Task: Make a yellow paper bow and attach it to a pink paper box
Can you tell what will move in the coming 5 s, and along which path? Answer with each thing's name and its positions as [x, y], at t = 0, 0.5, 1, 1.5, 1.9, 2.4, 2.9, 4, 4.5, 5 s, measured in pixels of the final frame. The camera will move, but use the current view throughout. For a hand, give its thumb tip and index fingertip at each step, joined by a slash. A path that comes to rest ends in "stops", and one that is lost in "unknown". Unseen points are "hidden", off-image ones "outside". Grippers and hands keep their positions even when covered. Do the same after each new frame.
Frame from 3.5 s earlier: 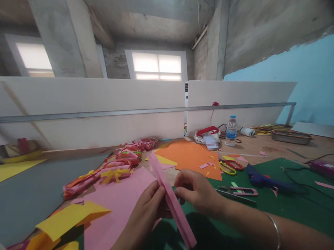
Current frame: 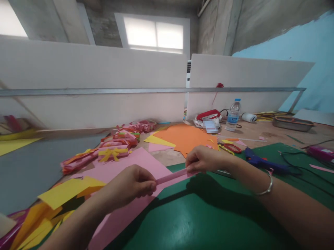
left hand: [157, 187]/[154, 196] [155, 185]/[152, 184] [163, 186]/[164, 175] [164, 181]/[162, 186] [164, 185]/[168, 181] [165, 182]/[156, 188] [167, 180]/[159, 190] [163, 175]/[158, 187] [172, 183]/[169, 194] [149, 186]/[150, 195]
right hand: [189, 172]/[191, 175] [191, 173]/[188, 176] [187, 179]/[186, 182] [184, 177]/[184, 181] [188, 178]/[186, 183] [185, 175]/[184, 171] [179, 171]/[182, 170] [186, 159]/[187, 165] [173, 180]/[175, 189] [194, 162]/[201, 167]

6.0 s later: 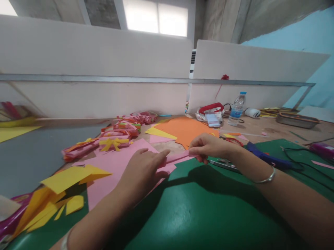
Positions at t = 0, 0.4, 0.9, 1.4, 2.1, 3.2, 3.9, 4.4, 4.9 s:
folded pink paper strip: [171, 160] [176, 169] [175, 168] [173, 166] [172, 167] [169, 176] [175, 176] [173, 177] [172, 176]
left hand: [166, 172]/[168, 157] [170, 174]/[170, 174] [167, 170]/[165, 175] [165, 167]/[166, 167] [168, 167]/[165, 174] [164, 179]/[159, 189] [178, 184]/[171, 196] [175, 179]/[170, 193] [167, 182]/[167, 191]
right hand: [190, 154]/[197, 159] [183, 165]/[182, 168] [183, 167]/[182, 170] [187, 167]/[188, 172] [185, 168]/[188, 174] [187, 169]/[189, 174] [182, 181]/[184, 184] [182, 175]/[184, 180] [186, 170]/[184, 176]

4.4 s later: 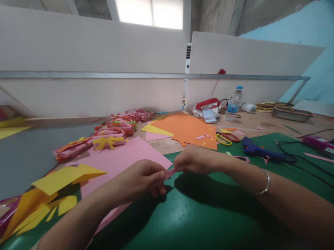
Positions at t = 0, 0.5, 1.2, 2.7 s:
left hand: [170, 176]/[166, 189] [162, 178]/[163, 187] [157, 178]/[162, 183] [158, 179]/[150, 191]
right hand: [179, 171]/[180, 176] [183, 166]/[181, 172] [179, 163]/[178, 168] [181, 170]/[184, 176]

